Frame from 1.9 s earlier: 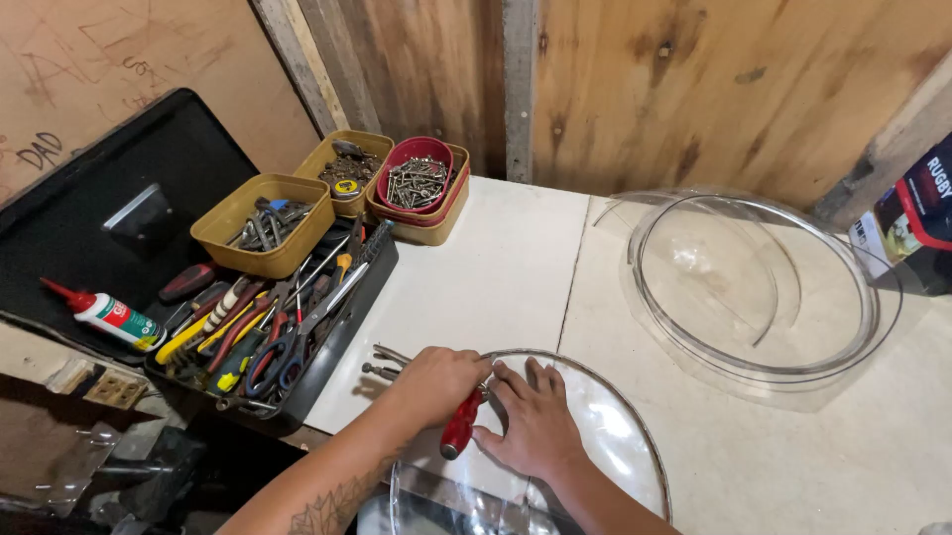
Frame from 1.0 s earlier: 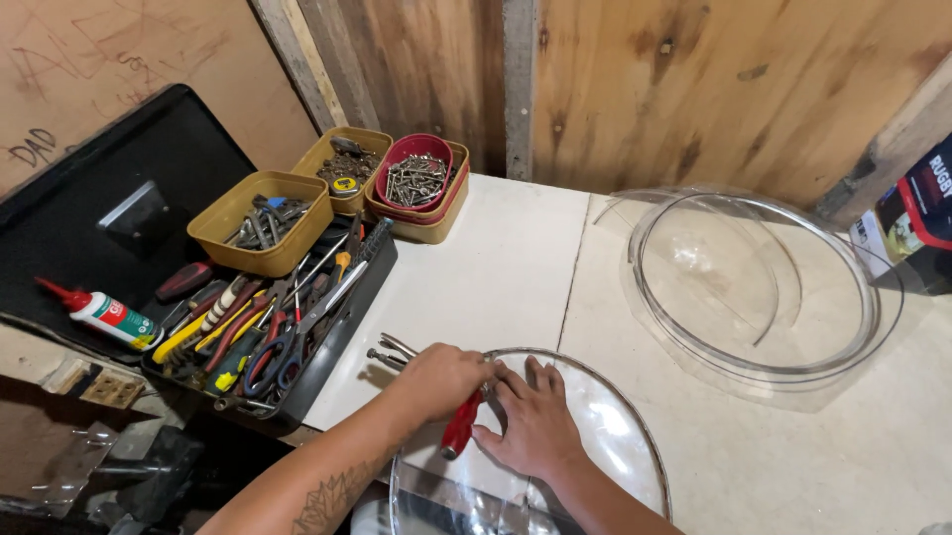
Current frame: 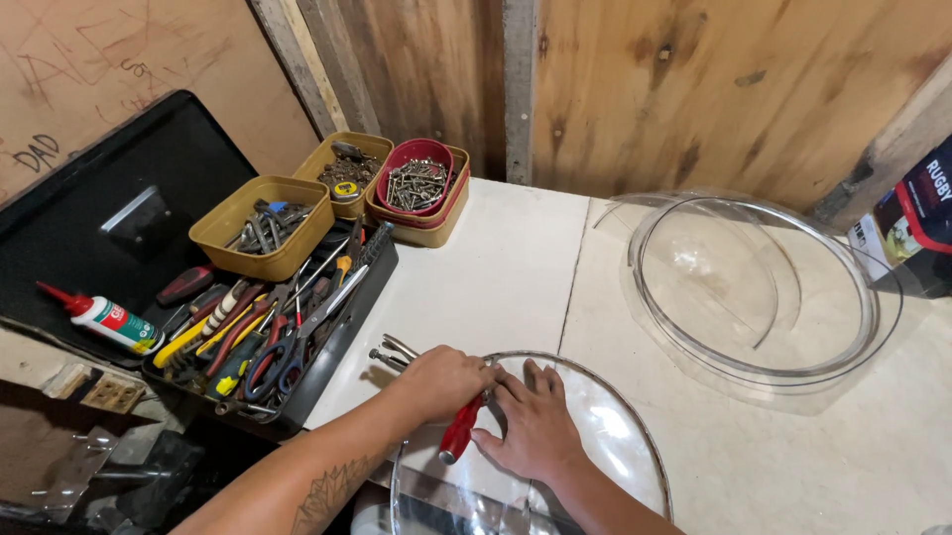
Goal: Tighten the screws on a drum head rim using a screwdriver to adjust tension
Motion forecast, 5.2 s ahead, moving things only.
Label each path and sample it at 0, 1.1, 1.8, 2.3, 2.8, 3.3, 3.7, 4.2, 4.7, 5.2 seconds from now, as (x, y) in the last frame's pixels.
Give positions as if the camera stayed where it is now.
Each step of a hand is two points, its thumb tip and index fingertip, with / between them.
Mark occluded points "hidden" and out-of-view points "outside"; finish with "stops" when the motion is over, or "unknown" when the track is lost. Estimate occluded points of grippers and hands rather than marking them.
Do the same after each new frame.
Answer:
red screwdriver clamped in locking pliers: (466, 415) (466, 414) (495, 409) (443, 394) (458, 414) (463, 403) stops
left hand: (477, 390)/(491, 376) (480, 389)/(489, 377) (508, 383)/(516, 372) (451, 382)/(456, 366) (457, 386)/(470, 376) (468, 374)/(471, 370) (485, 390)/(473, 367) (483, 395)/(471, 375) (469, 379)/(471, 371) (472, 372)/(474, 370)
right hand: (471, 431)/(490, 383) (472, 431)/(491, 386) (477, 428)/(493, 402) (471, 439)/(484, 385) (471, 437)/(485, 386) (473, 436)/(480, 385) (473, 436)/(484, 390) (469, 435)/(486, 390) (468, 425)/(490, 384) (468, 421)/(495, 383)

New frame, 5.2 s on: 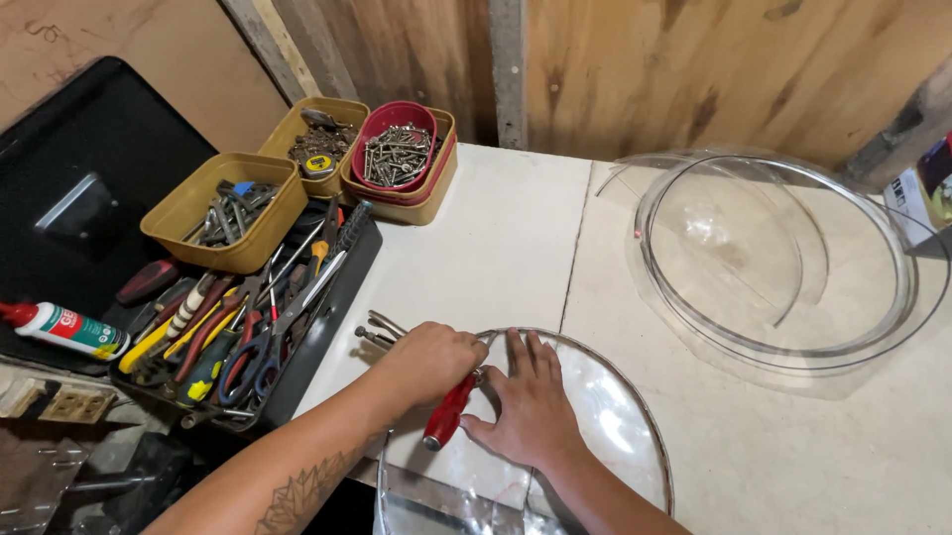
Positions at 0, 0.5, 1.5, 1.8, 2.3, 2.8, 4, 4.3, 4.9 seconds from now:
red screwdriver clamped in locking pliers: (457, 398) (455, 394) (461, 393) (453, 390) (467, 392) (455, 387) (382, 427) (385, 382) (395, 387)
left hand: (464, 364)/(466, 362) (463, 363)/(466, 358) (464, 363)/(469, 360) (463, 388)/(462, 360) (473, 364)/(485, 355) (463, 363)/(475, 350) (390, 413)/(383, 398) (375, 367)/(374, 351) (410, 367)/(379, 356)
right hand: (460, 420)/(490, 375) (459, 417)/(484, 371) (460, 422)/(481, 381) (461, 427)/(476, 379) (460, 424)/(473, 388) (461, 426)/(478, 386) (455, 435)/(471, 390) (470, 432)/(475, 390) (762, 371)/(738, 390)

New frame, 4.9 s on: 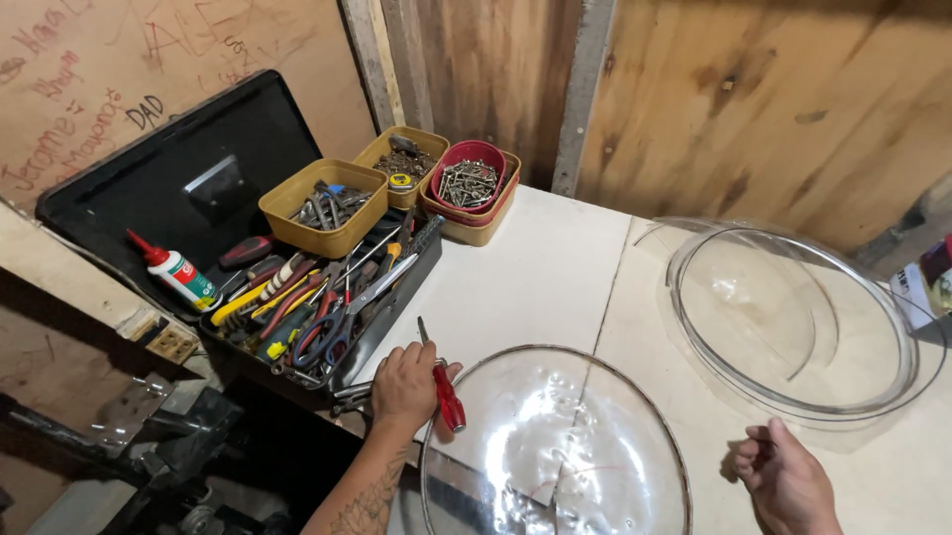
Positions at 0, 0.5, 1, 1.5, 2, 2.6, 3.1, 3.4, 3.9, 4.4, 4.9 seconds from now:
red screwdriver clamped in locking pliers: (442, 382) (442, 382) (444, 383) (444, 383) (446, 381) (500, 403) (502, 396) (504, 387) (509, 390) stops
left hand: (459, 366)/(432, 352) (458, 367)/(433, 353) (460, 367)/(433, 355) (459, 366)/(431, 359) (428, 367)/(431, 361) (509, 375)/(510, 376) (512, 371)/(515, 370) (514, 367)/(517, 370) (503, 372)/(511, 373) (516, 368)/(519, 368) (515, 372)/(518, 372)
right hand: (777, 418)/(753, 433) (765, 417)/(751, 433) (766, 423)/(751, 438) (766, 425)/(754, 441) (552, 407)/(560, 386) (528, 401)/(538, 369) stops

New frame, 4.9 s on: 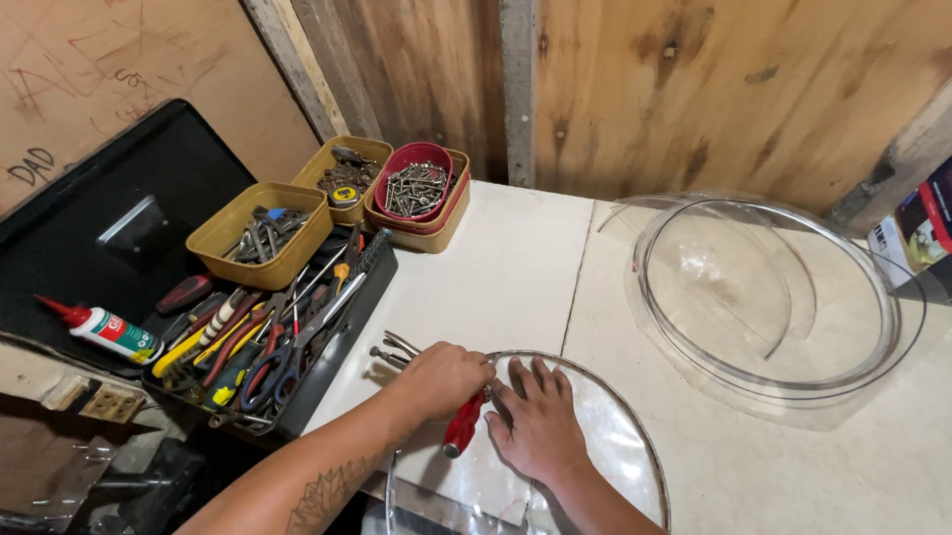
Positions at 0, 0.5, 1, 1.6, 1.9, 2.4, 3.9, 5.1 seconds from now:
left hand: (474, 384)/(478, 384) (476, 387)/(478, 385) (468, 383)/(471, 385) (481, 382)/(481, 378) (484, 404)/(484, 375) (480, 380)/(481, 379) (469, 383)/(478, 379) (477, 402)/(481, 378)

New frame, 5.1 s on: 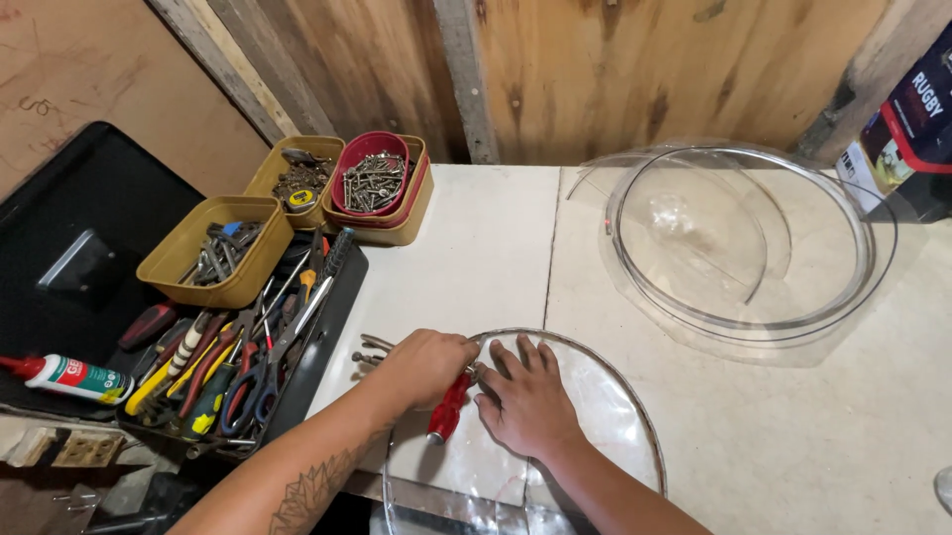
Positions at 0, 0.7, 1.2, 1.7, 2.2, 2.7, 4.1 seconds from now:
left hand: (462, 390)/(463, 365) (462, 377)/(462, 361) (461, 375)/(468, 357) (458, 378)/(463, 366) (465, 382)/(463, 364) (472, 376)/(468, 362) (474, 374)/(476, 357)

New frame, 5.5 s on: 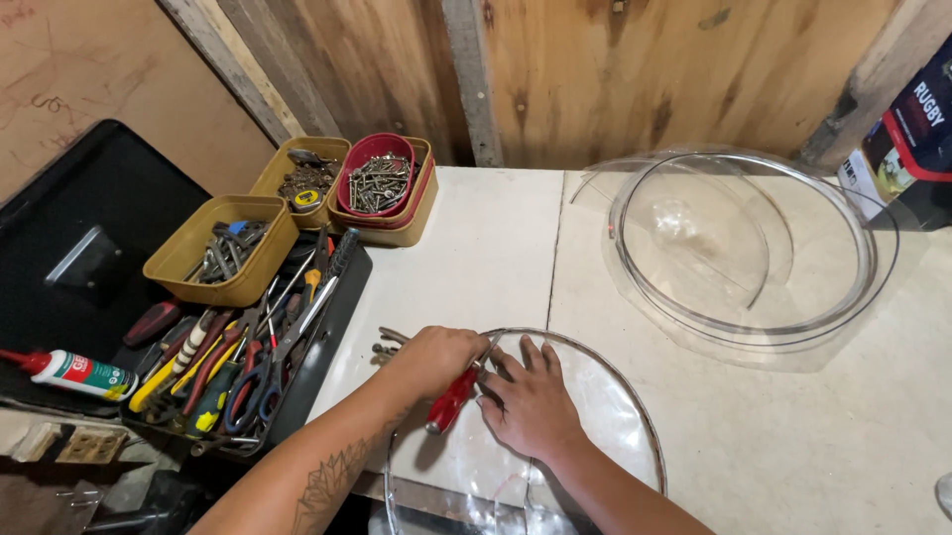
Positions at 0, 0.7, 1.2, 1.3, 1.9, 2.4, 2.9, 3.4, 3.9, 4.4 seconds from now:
red screwdriver clamped in locking pliers: (461, 388) (468, 386) (468, 391) (467, 383) (469, 386) (470, 402) (452, 402) (438, 399) stops
left hand: (470, 371)/(479, 360) (475, 370)/(489, 360) (479, 373)/(479, 363) (477, 371)/(492, 360) (477, 366)/(478, 360) (480, 376)/(487, 359) (438, 404)/(438, 365) (614, 513)/(580, 426) (634, 478)/(631, 441) outside/(573, 467)
right hand: (480, 399)/(482, 377) (481, 398)/(483, 375) (482, 398)/(484, 377) (480, 398)/(482, 377) (480, 396)/(482, 376) (482, 399)/(488, 374) (497, 384)/(505, 366) (535, 423)/(534, 427) (601, 396)/(595, 431) (570, 445)/(601, 485)

